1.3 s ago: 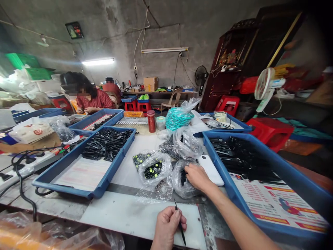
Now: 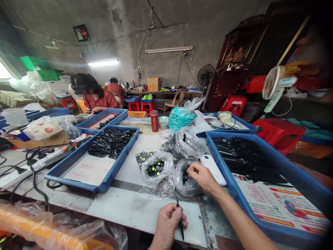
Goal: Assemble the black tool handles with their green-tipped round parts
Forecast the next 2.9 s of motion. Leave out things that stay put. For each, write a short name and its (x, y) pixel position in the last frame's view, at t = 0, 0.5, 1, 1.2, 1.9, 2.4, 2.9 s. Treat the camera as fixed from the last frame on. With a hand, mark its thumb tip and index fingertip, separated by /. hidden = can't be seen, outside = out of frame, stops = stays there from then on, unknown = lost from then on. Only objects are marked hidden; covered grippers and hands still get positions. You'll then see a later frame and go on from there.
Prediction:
black tool handle: (180, 221) (179, 200) (178, 202) (178, 203) (187, 211) stops
small black round part: (187, 171) (185, 198) (185, 205) (186, 207) (190, 206) (191, 210) (190, 211)
left hand: (182, 207)/(182, 215) (188, 204)/(185, 204) (187, 208)/(183, 204) (187, 209)/(183, 204) (190, 214)/(193, 220) (192, 218)/(193, 228) (188, 212)/(190, 226)
right hand: (189, 170)/(192, 175) (188, 198)/(188, 201) (186, 206)/(188, 212) (186, 210)/(191, 220) (193, 203)/(197, 211) (193, 206)/(198, 212) (190, 205)/(196, 212)

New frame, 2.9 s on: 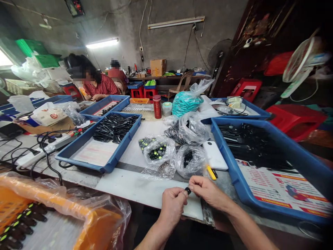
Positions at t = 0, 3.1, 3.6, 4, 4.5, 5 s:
black tool handle: (186, 192) hidden hidden hidden (181, 199) (184, 196)
black tool handle: hidden hidden (120, 132) (153, 144) (170, 165) (187, 187)
left hand: (186, 191)/(187, 202) (113, 135)/(111, 136) (124, 129)/(126, 130) (159, 134)/(161, 139) (187, 182)/(179, 192) (191, 187)/(188, 196)

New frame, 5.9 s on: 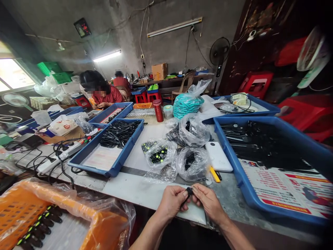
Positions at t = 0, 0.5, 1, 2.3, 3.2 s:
left hand: (191, 191)/(190, 202) (191, 191)/(189, 201) (191, 192)/(188, 202) (189, 194)/(187, 205) (187, 199)/(190, 199)

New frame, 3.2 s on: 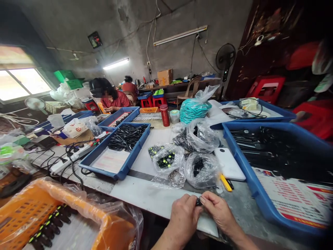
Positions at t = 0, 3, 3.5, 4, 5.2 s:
round black cap with stem: hidden hidden (197, 128) (213, 152) (205, 202)
right hand: (200, 196)/(204, 207) (188, 139)/(189, 138) (196, 127)/(197, 130) (214, 147)/(214, 149) (206, 193)/(210, 204)

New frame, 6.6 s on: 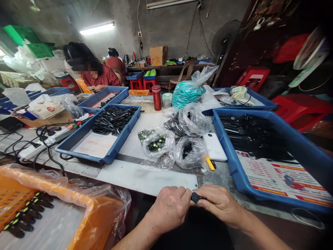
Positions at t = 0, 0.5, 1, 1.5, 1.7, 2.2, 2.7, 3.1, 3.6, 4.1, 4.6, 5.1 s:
black tool handle: (191, 198) (190, 191) (178, 182) stops
round black cap with stem: (196, 198) (193, 191) (181, 181) stops
left hand: (190, 201)/(188, 203) (188, 194)/(186, 195) (177, 186)/(176, 185) stops
right hand: (197, 201)/(191, 203) (195, 192)/(189, 190) (193, 175)/(189, 176) (168, 159)/(165, 163) (168, 159)/(168, 164) (168, 158)/(169, 162) (169, 159)/(168, 163) (173, 158)/(173, 164) (181, 177)/(179, 182) (183, 179)/(185, 188) (183, 180)/(185, 189) (183, 177)/(184, 182)

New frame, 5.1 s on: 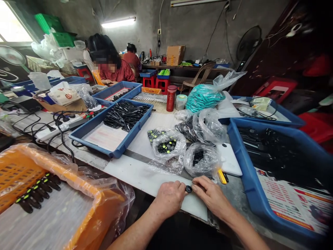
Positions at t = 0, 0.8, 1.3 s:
black tool handle: (187, 189) (194, 195) (199, 202)
round black cap with stem: (189, 189) (197, 196) (200, 202)
left hand: (186, 193)/(183, 192) (193, 197)/(190, 201) (198, 198)/(192, 210)
right hand: (193, 185)/(193, 190) (199, 193)/(195, 200) (202, 203)/(195, 205)

